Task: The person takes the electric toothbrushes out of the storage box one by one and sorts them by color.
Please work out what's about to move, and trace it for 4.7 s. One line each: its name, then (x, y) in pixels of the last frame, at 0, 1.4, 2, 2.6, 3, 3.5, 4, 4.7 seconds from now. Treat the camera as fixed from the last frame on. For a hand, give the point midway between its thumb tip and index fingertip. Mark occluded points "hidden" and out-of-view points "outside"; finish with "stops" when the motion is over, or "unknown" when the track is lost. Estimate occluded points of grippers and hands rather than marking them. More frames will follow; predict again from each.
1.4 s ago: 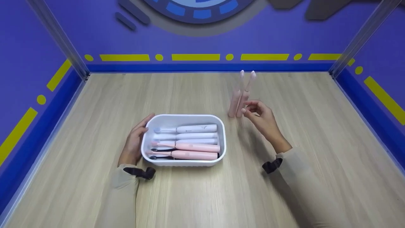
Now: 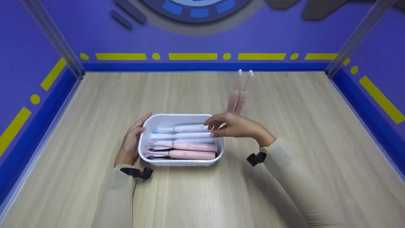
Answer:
right hand: (210, 133) (201, 141) (198, 146) (197, 149) (197, 149) stops

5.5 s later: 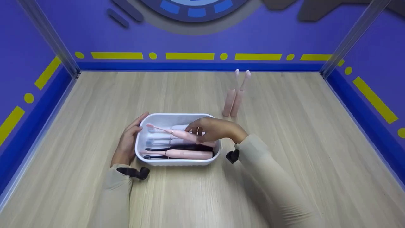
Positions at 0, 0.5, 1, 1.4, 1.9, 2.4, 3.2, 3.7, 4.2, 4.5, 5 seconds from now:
pink electric toothbrush: (182, 134) (182, 131) (185, 127) (187, 123) (193, 118) (202, 112) (222, 104) (235, 100) (244, 97) (247, 97) (250, 96)
right hand: (195, 139) (195, 136) (198, 133) (200, 131) (205, 125) (211, 122) (227, 114) (238, 110) (246, 107) (247, 106) (250, 105)

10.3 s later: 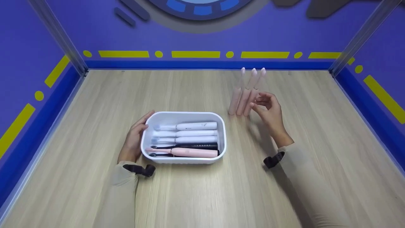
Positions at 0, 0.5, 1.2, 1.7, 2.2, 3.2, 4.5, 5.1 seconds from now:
pink electric toothbrush: (184, 152) (184, 152) (184, 152) (184, 152) (184, 152) (184, 152) (184, 149) (185, 141)
right hand: (257, 102) (246, 107) (219, 122) (207, 137) (201, 146) (201, 154) (204, 153) (203, 146)

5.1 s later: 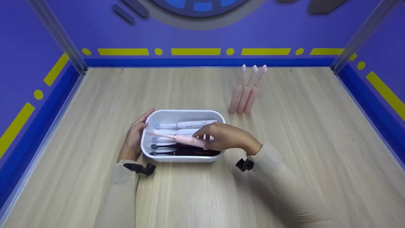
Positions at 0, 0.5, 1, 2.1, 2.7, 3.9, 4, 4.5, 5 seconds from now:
pink electric toothbrush: (185, 139) (191, 129) (208, 106) (262, 90) (268, 91) (234, 111) (231, 113) (229, 113) (228, 116)
right hand: (203, 144) (207, 135) (218, 118) (260, 103) (265, 103) (259, 110) (259, 113) (249, 120) (247, 123)

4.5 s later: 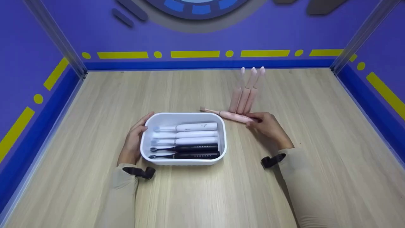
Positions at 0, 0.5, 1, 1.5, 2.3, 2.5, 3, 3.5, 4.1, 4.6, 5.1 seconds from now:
pink electric toothbrush: (228, 115) (228, 118) (229, 112) (235, 108) (262, 102) (267, 98) (267, 96) (264, 95) stops
right hand: (249, 122) (247, 125) (247, 122) (248, 122) (260, 115) (263, 114) (262, 112) (260, 111) (258, 110) (256, 110) (260, 109)

